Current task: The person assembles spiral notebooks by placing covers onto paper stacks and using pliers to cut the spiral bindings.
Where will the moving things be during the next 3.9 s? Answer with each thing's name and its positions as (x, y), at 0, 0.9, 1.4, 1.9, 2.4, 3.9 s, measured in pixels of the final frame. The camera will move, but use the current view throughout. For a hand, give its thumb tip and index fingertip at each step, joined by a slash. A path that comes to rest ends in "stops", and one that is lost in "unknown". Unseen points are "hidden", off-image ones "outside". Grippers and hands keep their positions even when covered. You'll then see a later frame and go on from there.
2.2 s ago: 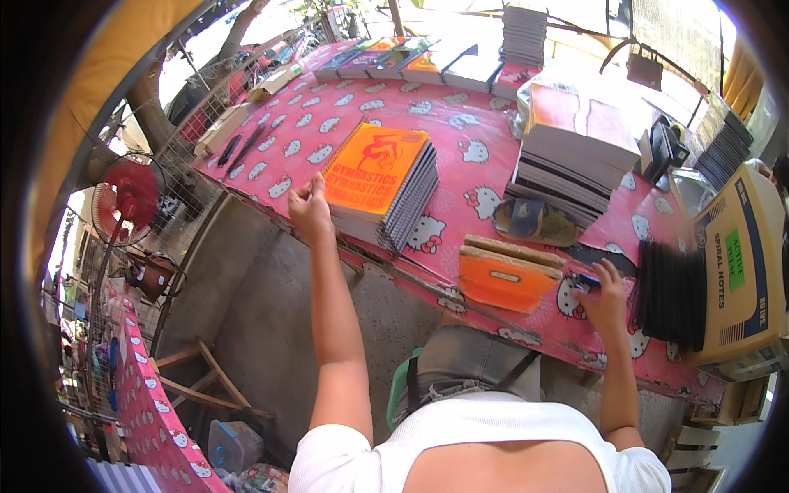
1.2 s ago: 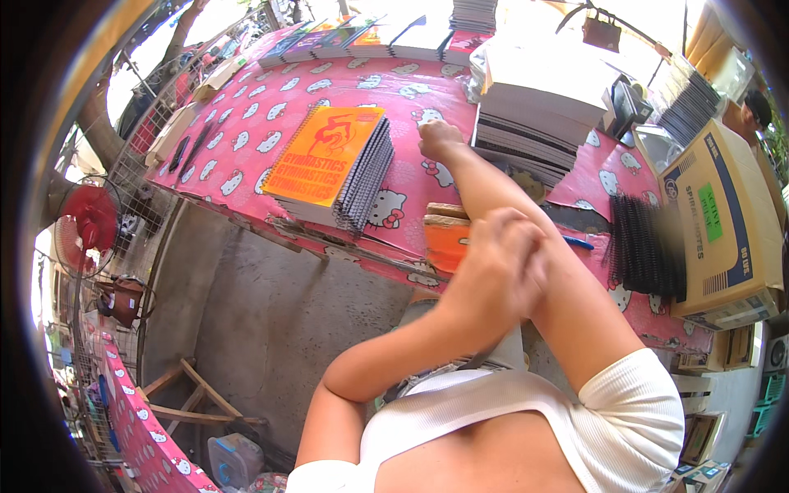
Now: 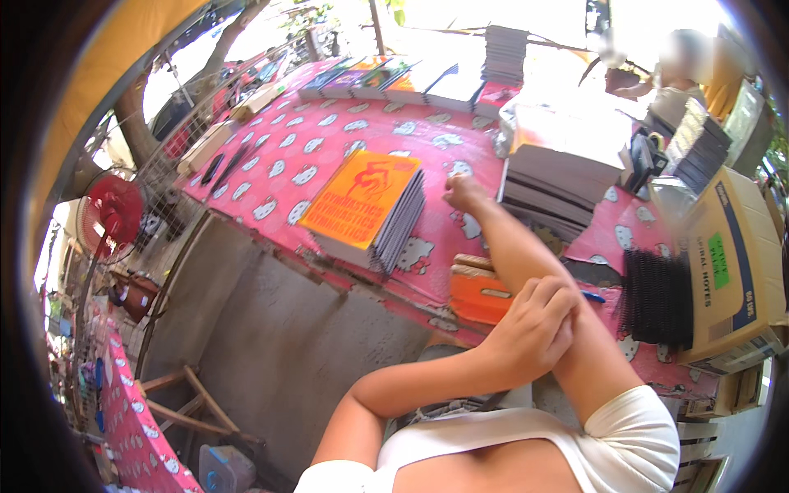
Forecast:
orange gymnastics notebook: (567, 131) (580, 130) (540, 214) (536, 267) (526, 276) (525, 270)
left hand: (562, 323)/(571, 302) (410, 188)/(391, 161) (499, 197)/(493, 185) (499, 249)/(485, 208) (482, 250)/(433, 218) (557, 277)/(552, 265)
right hand: (444, 197)/(446, 190) (546, 155)/(545, 141) (565, 255)/(565, 238) (543, 300)/(547, 286) (607, 266)/(616, 264) (579, 286)/(582, 276)

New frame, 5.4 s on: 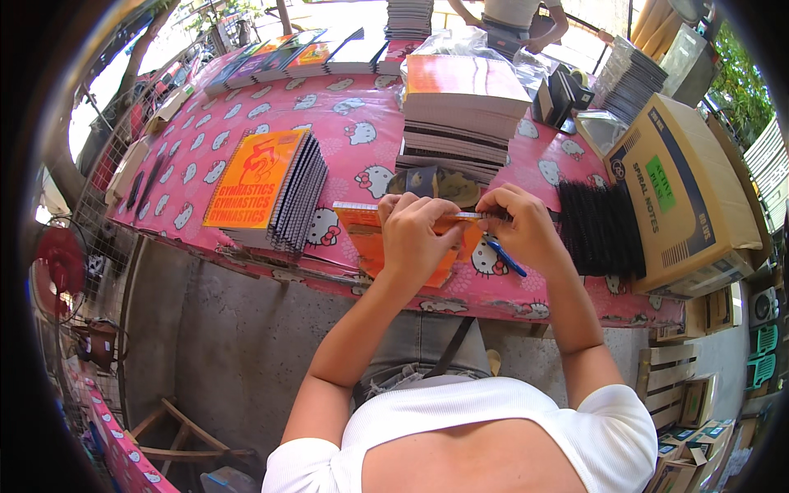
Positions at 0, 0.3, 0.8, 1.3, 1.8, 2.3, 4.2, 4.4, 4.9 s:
orange gymnastics notebook: (407, 228) (407, 227) (407, 231) (406, 235) (403, 237) (412, 232) (413, 230) (419, 225) (357, 207)
camouflage slipper with blue strap: (435, 185) (435, 185) (435, 185) (435, 185) (435, 185) (546, 190) (392, 171) (420, 190) (424, 197)
black spiral coil: (518, 218) (518, 219) (515, 219) (513, 228) (519, 247) (519, 236) (428, 213) (427, 209) (425, 234)
left hand: (461, 224)/(451, 212) (462, 224)/(454, 211) (465, 223)/(456, 214) (460, 231)/(454, 218) (460, 242)/(449, 212) (452, 228)/(431, 215) (354, 212)/(343, 192) (358, 207)/(350, 189) (421, 290)/(392, 278)
right hand: (484, 221)/(482, 205) (485, 219)/(478, 205) (484, 217)/(480, 207) (477, 232)/(488, 214) (476, 208)/(469, 195) (492, 207)/(496, 174) (390, 204)/(372, 172) (447, 208)/(446, 177) (505, 258)/(515, 234)

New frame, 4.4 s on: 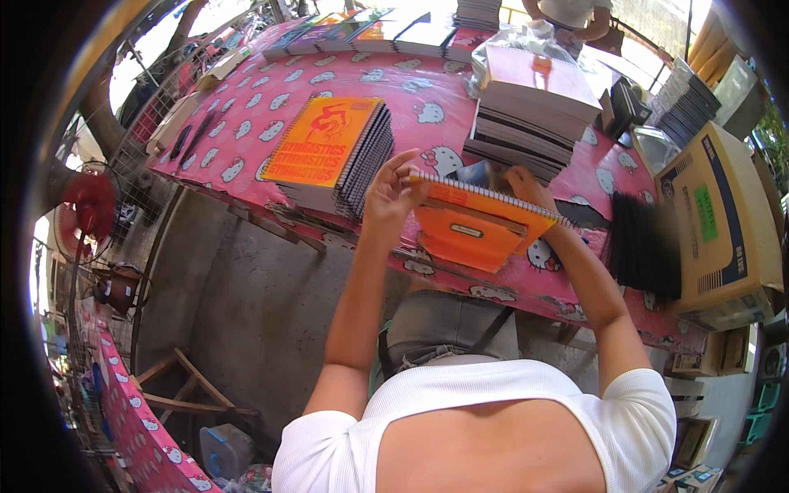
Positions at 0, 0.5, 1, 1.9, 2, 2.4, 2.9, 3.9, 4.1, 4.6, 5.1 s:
orange gymnastics notebook: (483, 210) (439, 180) (457, 205) (296, 125) (330, 144) (315, 150) (319, 138) stops
orange gymnastics notebook: (540, 76) (540, 76) (540, 76) (540, 76) (540, 76) (540, 76) (487, 144) (505, 209) (505, 209) (480, 212) (482, 215)
blue-handled pliers: (553, 247) (553, 245) (535, 281) (559, 240) (557, 240) (599, 247) stops
black spiral coil: (491, 196) (503, 214) (504, 224) (321, 132) hidden hidden hidden hidden hidden hidden hidden
black spiral coil: hidden hidden hidden hidden hidden hidden hidden hidden (600, 227) (583, 219) (572, 228)
left hand: (424, 184)/(418, 165) (490, 269)/(469, 252) (477, 263)/(484, 246) (335, 46)/(337, 40) (358, 85)/(361, 82) (362, 94)/(360, 86) (432, 130)/(439, 122) (468, 189)/(419, 142) (519, 212)/(505, 163) (526, 219)/(531, 192) (531, 221)/(530, 209)
right hand: (504, 199)/(506, 169) (552, 257)/(565, 235) (521, 298)/(528, 269) (560, 253)/(572, 239) (559, 254)/(570, 240) (549, 158)/(558, 139) (515, 197)/(514, 180) (604, 195)/(619, 195) (607, 191)/(618, 193) (575, 206)/(571, 195) (552, 225)/(553, 211)

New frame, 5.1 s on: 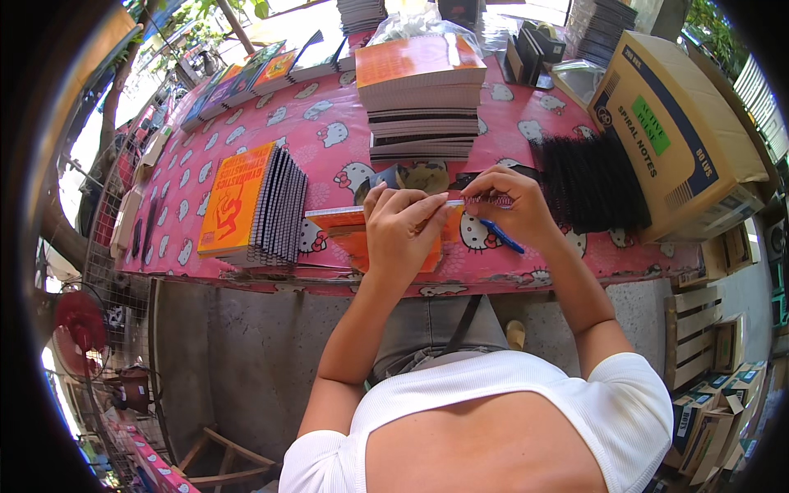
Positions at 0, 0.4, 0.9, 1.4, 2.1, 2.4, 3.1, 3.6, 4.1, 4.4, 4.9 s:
orange gymnastics notebook: (385, 226) (385, 222) (382, 227) (385, 226) (388, 225) (389, 226) (403, 216) (400, 220) (407, 214) (319, 217) (371, 216)
camouflage slipper with blue strap: (404, 179) (404, 179) (404, 179) (404, 179) (396, 176) (492, 169) (416, 164) (422, 134) (414, 172) (421, 180) (421, 180)
blue-handled pliers: (499, 233) (499, 233) (499, 233) (499, 233) (499, 233) (499, 233) (499, 233) (499, 233) (499, 233) (477, 234) (413, 287)
black spiral coil: hidden hidden hidden hidden hidden hidden hidden hidden hidden (335, 201) (419, 222)
black spiral coil: (496, 201) (495, 194) (489, 203) (479, 203) (476, 214) (481, 213) (453, 196) (420, 199) (407, 196) hidden hidden
left hand: (447, 210)/(441, 198) (437, 207)/(426, 192) (435, 213)/(428, 200) (437, 216)/(430, 200) (423, 217)/(406, 198) (425, 215)/(405, 206) (389, 213)/(365, 199) (359, 213)/(330, 195) (334, 211)/(322, 198) (332, 282)/(318, 282) (408, 268)/(405, 261)
right hand: (473, 205)/(469, 190) (466, 212)/(468, 194) (466, 208)/(462, 193) (462, 208)/(463, 198) (427, 192)/(426, 172) (485, 181)/(469, 154) (447, 183)/(428, 153) (419, 176)/(397, 157) (442, 183)/(433, 162) (502, 234)/(509, 203) (453, 290)/(453, 253)

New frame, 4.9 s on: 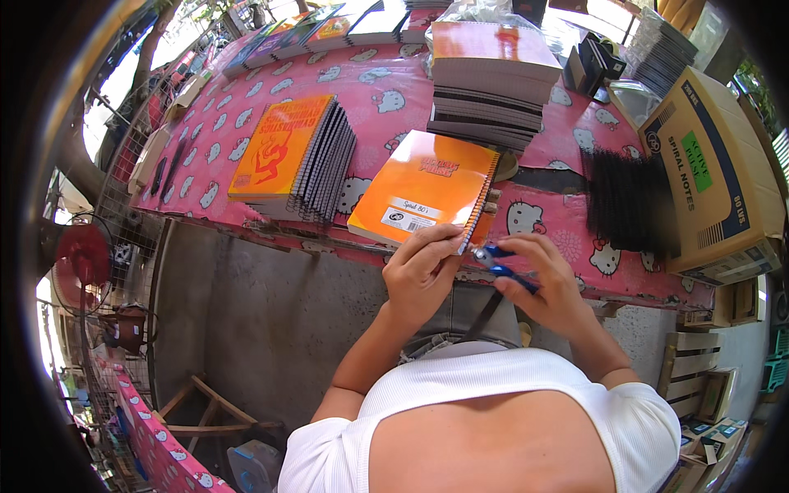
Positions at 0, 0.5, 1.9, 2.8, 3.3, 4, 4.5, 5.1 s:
orange gymnastics notebook: (425, 189) (368, 145) (278, 147) stops
orange gymnastics notebook: (493, 44) (493, 44) (488, 160) (450, 191) (450, 191) (441, 197) (439, 200) (435, 201)
blue-handled pliers: (501, 263) (544, 218) (541, 230) stops
black spiral coil: hidden hidden hidden hidden hidden (557, 186) (549, 190) (539, 196)
left hand: (457, 247)/(459, 239) (291, 164)/(280, 189) (414, 151)/(408, 127) (380, 183)/(339, 161) (505, 195)/(508, 152) (499, 190)/(496, 173) (499, 190)/(492, 176) (491, 200)/(489, 184)
right hand: (500, 277)/(508, 240) (533, 234)/(540, 214) (516, 199)/(522, 182) (584, 163)/(593, 159) (606, 167)/(615, 159) (533, 191)/(537, 176) (531, 190)/(526, 179) (517, 197)/(518, 183)

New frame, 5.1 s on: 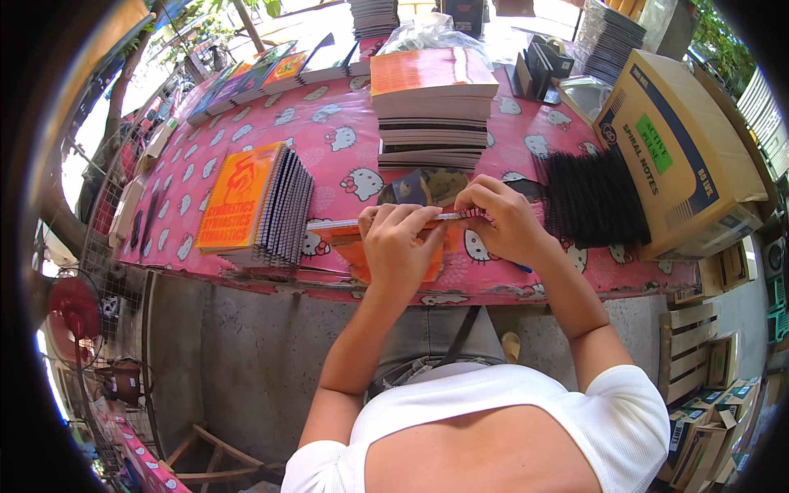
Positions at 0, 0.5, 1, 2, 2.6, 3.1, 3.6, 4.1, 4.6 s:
orange gymnastics notebook: (382, 237) (382, 236) (378, 236) (370, 243) (388, 238) (387, 234) (396, 236) (398, 231) (399, 230)
camouflage slipper with blue strap: (425, 189) (425, 189) (425, 189) (425, 189) (419, 177) (457, 165) (446, 170) (388, 182) (392, 161)
black spiral coil: (487, 213) (480, 210) (471, 211) (443, 221) (470, 214) (478, 209) (453, 213) (420, 212) (411, 208)
left hand: (440, 225)/(436, 210) (439, 222)/(433, 206) (437, 221)/(421, 217) (432, 227)/(415, 188) (420, 227)/(402, 216) (419, 223)/(397, 207) (386, 224)/(359, 213) (363, 219)/(338, 209) (347, 220)/(323, 201)
right hand: (465, 219)/(464, 205) (463, 218)/(458, 198) (457, 223)/(454, 202) (439, 233)/(441, 213) (447, 199)/(447, 179) (461, 194)/(445, 166) (434, 198)/(416, 164) (407, 198)/(386, 177) (385, 201)/(367, 174)

